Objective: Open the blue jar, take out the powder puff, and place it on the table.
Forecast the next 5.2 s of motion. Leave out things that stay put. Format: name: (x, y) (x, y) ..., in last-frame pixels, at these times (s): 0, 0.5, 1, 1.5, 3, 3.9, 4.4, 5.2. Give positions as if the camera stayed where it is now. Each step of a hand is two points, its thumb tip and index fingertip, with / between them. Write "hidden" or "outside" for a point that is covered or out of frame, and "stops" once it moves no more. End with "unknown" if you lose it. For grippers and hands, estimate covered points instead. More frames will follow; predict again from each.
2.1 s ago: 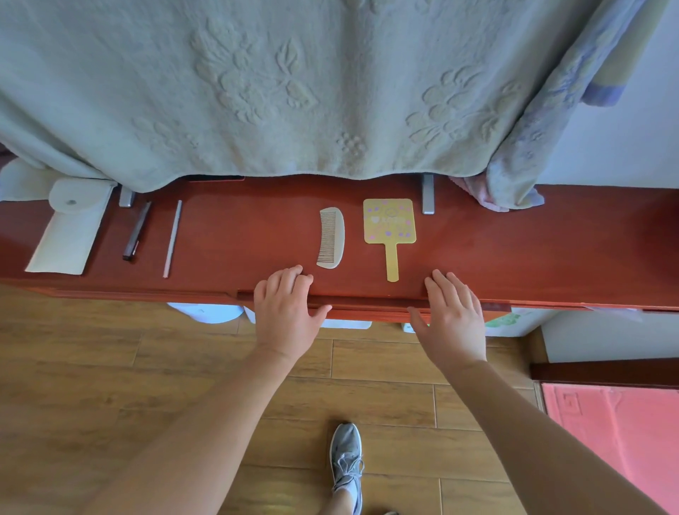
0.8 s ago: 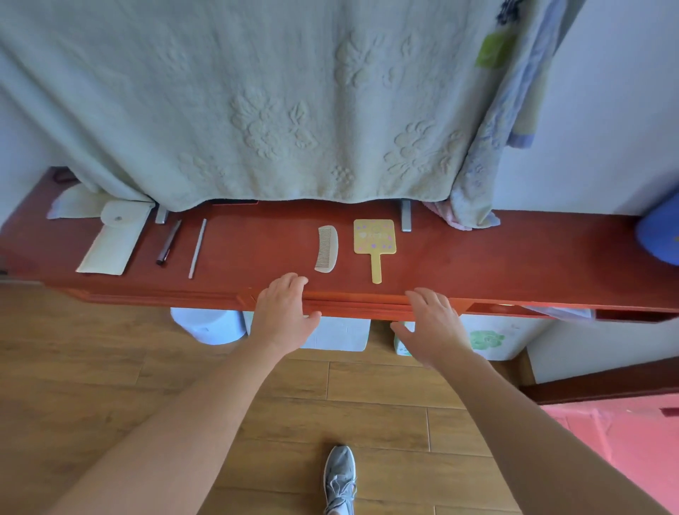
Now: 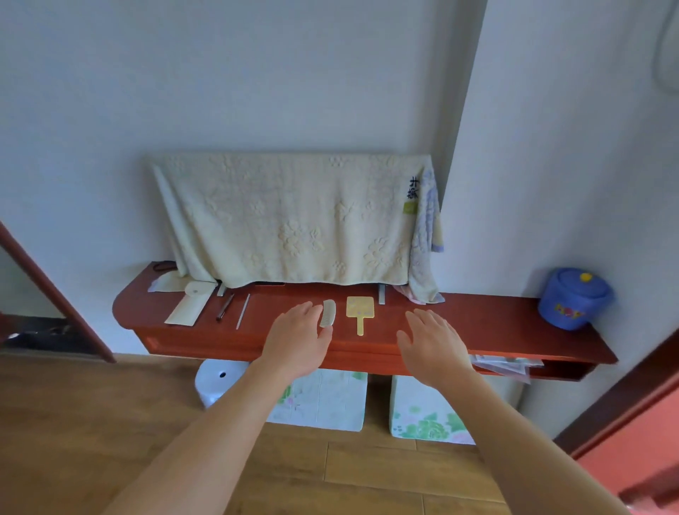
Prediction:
blue jar lid with yellow knob: (584, 282) (584, 282) (584, 282) (584, 282) (584, 282) (591, 280) (555, 272) (526, 308)
left hand: (327, 321)/(319, 307) (319, 317)/(316, 305) (302, 306)/(307, 288) (392, 305)/(392, 289) (558, 257)/(554, 252) (588, 273)/(586, 276) (551, 265)/(553, 264) (522, 302)/(522, 302)
right hand: (403, 327)/(406, 318) (406, 330)/(411, 341) (375, 325)/(384, 321) (473, 331)/(480, 323) (606, 283)/(617, 278) (586, 291)/(606, 294) (584, 299)/(605, 299) (583, 297)/(607, 294)

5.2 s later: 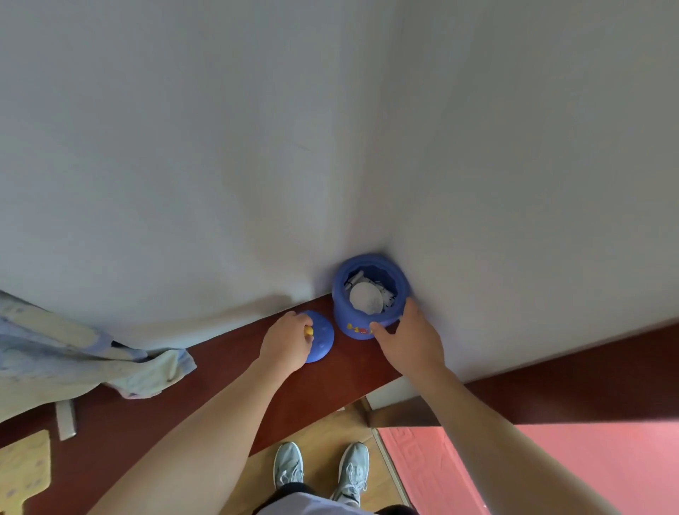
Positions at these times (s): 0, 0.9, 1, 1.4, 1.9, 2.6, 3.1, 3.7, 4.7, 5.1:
round white powder puff: (366, 297) (366, 297) (366, 297) (377, 300) (382, 302) (386, 293) (335, 294) (262, 352) stops
left hand: (307, 330)/(309, 325) (342, 293)/(341, 274) (354, 289)/(356, 271) (373, 290)/(376, 276) (374, 292)/(373, 291) (372, 277)/(379, 278) (322, 275)/(332, 273) (256, 331)/(264, 325) (255, 336)/(263, 331) (255, 337)/(263, 330)

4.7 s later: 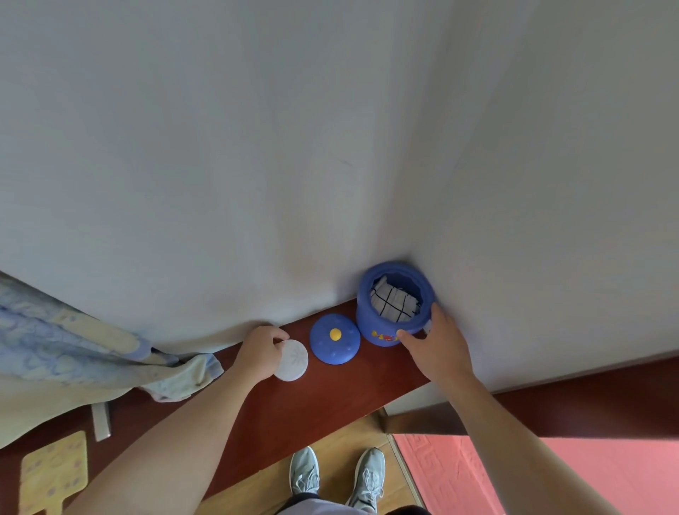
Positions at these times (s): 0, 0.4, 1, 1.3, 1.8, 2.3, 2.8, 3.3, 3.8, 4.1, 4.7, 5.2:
blue jar lid with yellow knob: (335, 339) (335, 339) (335, 339) (335, 339) (340, 340) (335, 324) (365, 299) (401, 293) stops
left hand: (279, 341)/(286, 336) (279, 343)/(286, 335) (294, 340)/(298, 323) (329, 334)/(329, 317) (333, 333)/(333, 336) (327, 318)/(332, 317) (359, 293)/(364, 289) (399, 285)/(398, 291) (400, 290)/(399, 296) (400, 290)/(394, 298) (402, 290)/(398, 296) (398, 295)/(398, 277)

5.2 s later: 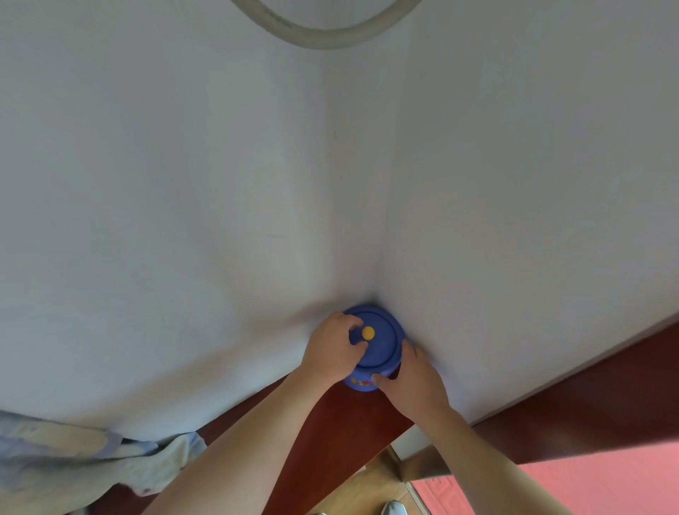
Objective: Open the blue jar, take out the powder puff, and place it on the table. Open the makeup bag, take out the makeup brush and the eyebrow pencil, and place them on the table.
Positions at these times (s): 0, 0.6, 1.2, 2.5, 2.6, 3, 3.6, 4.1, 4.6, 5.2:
left hand: (364, 339)/(362, 321) (336, 354)/(330, 323) (292, 450)/(275, 412) outside outside unknown
right hand: (371, 375)/(391, 344) (373, 355)/(391, 329) (390, 435)/(392, 378) outside outside unknown

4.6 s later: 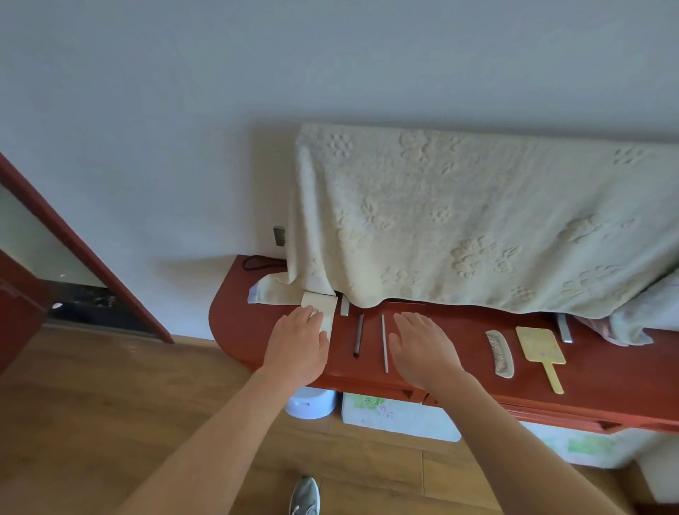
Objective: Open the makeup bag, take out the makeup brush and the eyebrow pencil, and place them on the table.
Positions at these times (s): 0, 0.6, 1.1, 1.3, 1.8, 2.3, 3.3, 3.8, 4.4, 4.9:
cream makeup bag: (321, 312) (321, 312) (321, 312) (313, 326) (312, 323) (304, 306) (365, 303) (376, 307) (375, 304) (373, 297)
left hand: (323, 329)/(322, 314) (292, 308)/(293, 300) (311, 319)/(300, 311) (314, 324)/(302, 313) (313, 324)/(302, 315) (304, 309)/(294, 297) (365, 303)/(351, 285) (372, 310)/(367, 286) (370, 308)/(366, 288) (370, 300)/(365, 281)
right hand: (395, 329)/(395, 321) (330, 314)/(334, 305) (314, 314)/(318, 298) (317, 325)/(319, 311) (324, 316)/(320, 312) (316, 292)/(312, 289) (387, 270)/(384, 275) (418, 223)/(411, 222) (416, 212)/(416, 205) (390, 256)/(390, 246)

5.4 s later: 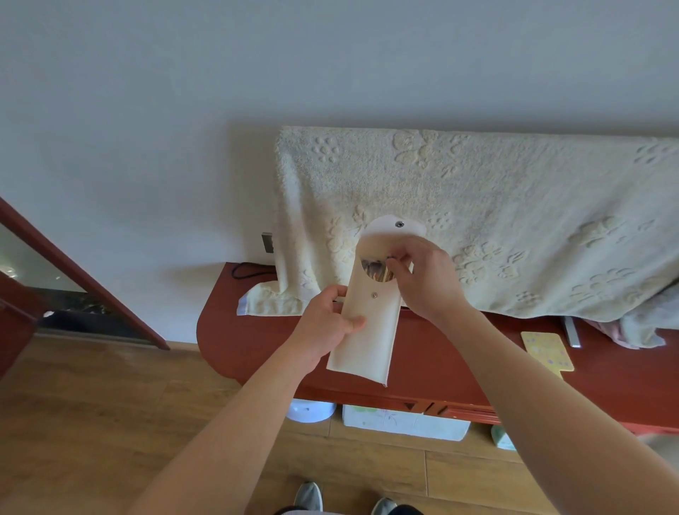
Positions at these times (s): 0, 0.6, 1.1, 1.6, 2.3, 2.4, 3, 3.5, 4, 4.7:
cream makeup bag: (369, 319) (371, 319) (362, 320) (358, 312) (362, 314) (362, 315) (361, 319) (357, 318) (352, 312) (352, 328)
makeup brush in clear sleeve: (388, 272) (399, 264) (414, 246) (417, 296) (404, 350) (402, 354) (397, 365) stops
left hand: (366, 322)/(360, 299) (363, 324)/(363, 301) (355, 322)/(354, 300) (350, 316)/(344, 294) (355, 317)/(351, 299) (356, 319)/(351, 301) (356, 323)/(351, 307) (352, 321)/(348, 305) (348, 316)/(343, 298) (349, 332)/(345, 312)
right hand: (391, 260)/(395, 261) (421, 225)/(419, 224) (460, 195)/(458, 193) (442, 248)/(439, 249) (408, 309)/(404, 310) (406, 313)/(403, 314) (401, 326)/(399, 327) (399, 317)/(400, 308) (386, 304)/(378, 292) (369, 292)/(367, 277)

